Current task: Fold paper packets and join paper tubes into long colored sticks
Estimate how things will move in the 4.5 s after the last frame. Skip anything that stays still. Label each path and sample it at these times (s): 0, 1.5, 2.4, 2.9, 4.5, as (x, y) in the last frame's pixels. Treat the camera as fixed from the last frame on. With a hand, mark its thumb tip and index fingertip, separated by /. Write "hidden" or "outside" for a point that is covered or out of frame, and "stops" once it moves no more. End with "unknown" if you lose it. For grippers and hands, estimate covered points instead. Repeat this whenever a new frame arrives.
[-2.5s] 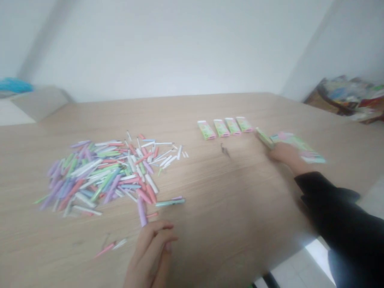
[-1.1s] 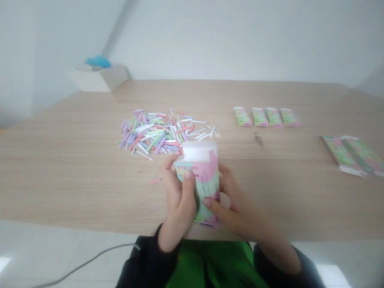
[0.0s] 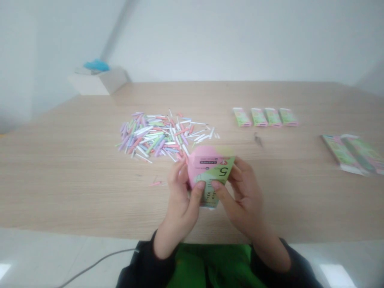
green and pink paper packet: (209, 176) (212, 198) (207, 206) (204, 200) (235, 229)
left hand: (200, 182)/(183, 155) (211, 198)/(203, 172) (218, 216)/(216, 166) (221, 204)/(213, 172) (250, 268)/(243, 183)
right hand: (213, 182)/(219, 160) (215, 185)/(219, 168) (214, 197)/(209, 167) (215, 193)/(208, 163) (252, 232)/(232, 226)

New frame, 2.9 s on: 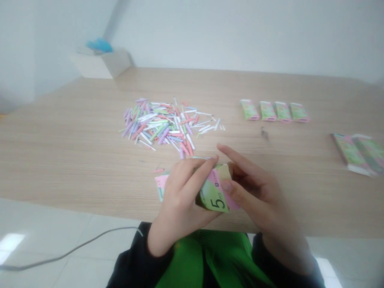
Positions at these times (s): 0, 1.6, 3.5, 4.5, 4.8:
green and pink paper packet: (207, 188) (238, 216) (263, 128) stops
green and pink paper packet: (351, 154) (351, 154) (261, 174) (232, 168) (216, 161)
left hand: (224, 193)/(220, 161) (250, 254)/(250, 173) (232, 189)/(232, 157) (215, 178)/(214, 156) (210, 169)/(200, 150)
right hand: (221, 181)/(215, 151) (255, 221)/(236, 214) unknown

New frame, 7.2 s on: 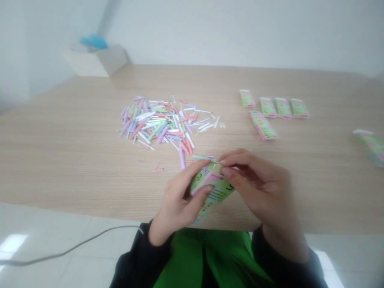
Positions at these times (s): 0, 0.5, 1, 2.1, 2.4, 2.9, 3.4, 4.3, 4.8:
green and pink paper packet: (212, 187) (214, 197) (211, 193) (320, 120) (288, 126) (279, 124) stops
green and pink paper packet: (371, 146) (371, 146) (371, 146) (371, 146) (371, 146) (367, 136) (364, 128) (206, 177) (204, 186)
left hand: (207, 189)/(209, 162) (212, 189)/(224, 165) (202, 180)/(207, 160) (205, 178)/(217, 167) (223, 199)/(235, 206) (229, 217)/(242, 227) (225, 212)/(242, 218) (205, 165)/(185, 141) (202, 166)/(205, 159)
right hand: (224, 170)/(222, 169) (226, 179)/(221, 179) (218, 187)/(222, 162) (340, 131)/(352, 119) (302, 136)/(301, 134) unknown

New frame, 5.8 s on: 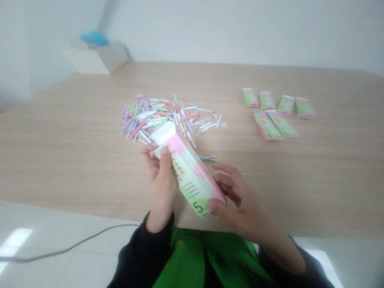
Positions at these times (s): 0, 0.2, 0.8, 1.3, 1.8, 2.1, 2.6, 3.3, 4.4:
green and pink paper packet: (190, 170) (225, 148) (224, 172) (218, 187) (218, 188) (215, 200) (216, 209) (212, 212) (198, 211)
left hand: (166, 146)/(160, 150) (183, 156)/(146, 133) (209, 184)/(202, 147) (203, 180)/(205, 162) (212, 187)/(199, 156) (226, 211)/(230, 169) (230, 219)/(230, 170) (229, 218)/(230, 184) (215, 194)/(209, 160)
right hand: (208, 204)/(211, 167) (241, 167)/(251, 153) (232, 171)/(247, 157) (222, 181)/(221, 183) (220, 183)/(220, 173) (221, 188)/(218, 188) (231, 227)/(225, 204) (217, 226)/(214, 204) (222, 199)/(233, 152)

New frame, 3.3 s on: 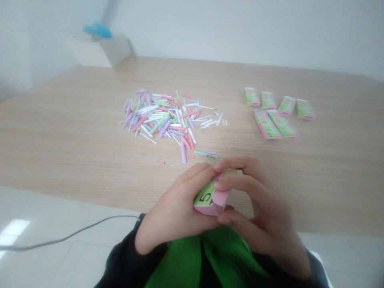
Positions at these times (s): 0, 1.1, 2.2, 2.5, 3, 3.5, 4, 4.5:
green and pink paper packet: (212, 196) (204, 180) (201, 170) (202, 167) (266, 144) (302, 130) (307, 133) (307, 133)
left hand: (227, 208)/(229, 177) (214, 186)/(210, 152) (208, 171)/(195, 139) (215, 170)/(203, 136) (228, 192)/(239, 177) (200, 190)/(207, 187) (192, 190)/(200, 187) (192, 186)/(201, 184)
right hand: (215, 213)/(213, 192) (221, 189)/(234, 143) (199, 187)/(195, 147) (213, 188)/(207, 161) unknown

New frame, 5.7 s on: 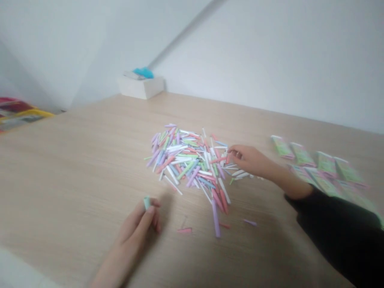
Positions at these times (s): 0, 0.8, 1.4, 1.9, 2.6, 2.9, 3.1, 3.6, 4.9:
mint green tube: (148, 205) (191, 205) (203, 210) (191, 211) (215, 250) (197, 238) (194, 236) (195, 237) (197, 241)
thin light green stick: (233, 181) (233, 181) (232, 180) (229, 180) (250, 254) (224, 236) (221, 231) (219, 230) (217, 228)
left hand: (158, 204)/(161, 209) (194, 200)/(197, 204) (211, 214)/(208, 207) (211, 215)/(202, 209) (239, 251)/(228, 266) (221, 235)/(213, 255) (214, 233)/(209, 249) (217, 231)/(208, 247) (214, 232)/(204, 256)
right hand: (234, 157)/(227, 156) (267, 164)/(257, 164) (234, 178)/(226, 178) (229, 178)/(226, 182) (242, 251)/(240, 253) (267, 184)/(265, 179) (263, 185)/(260, 184) (262, 186)/(257, 187) (239, 158)/(234, 160)

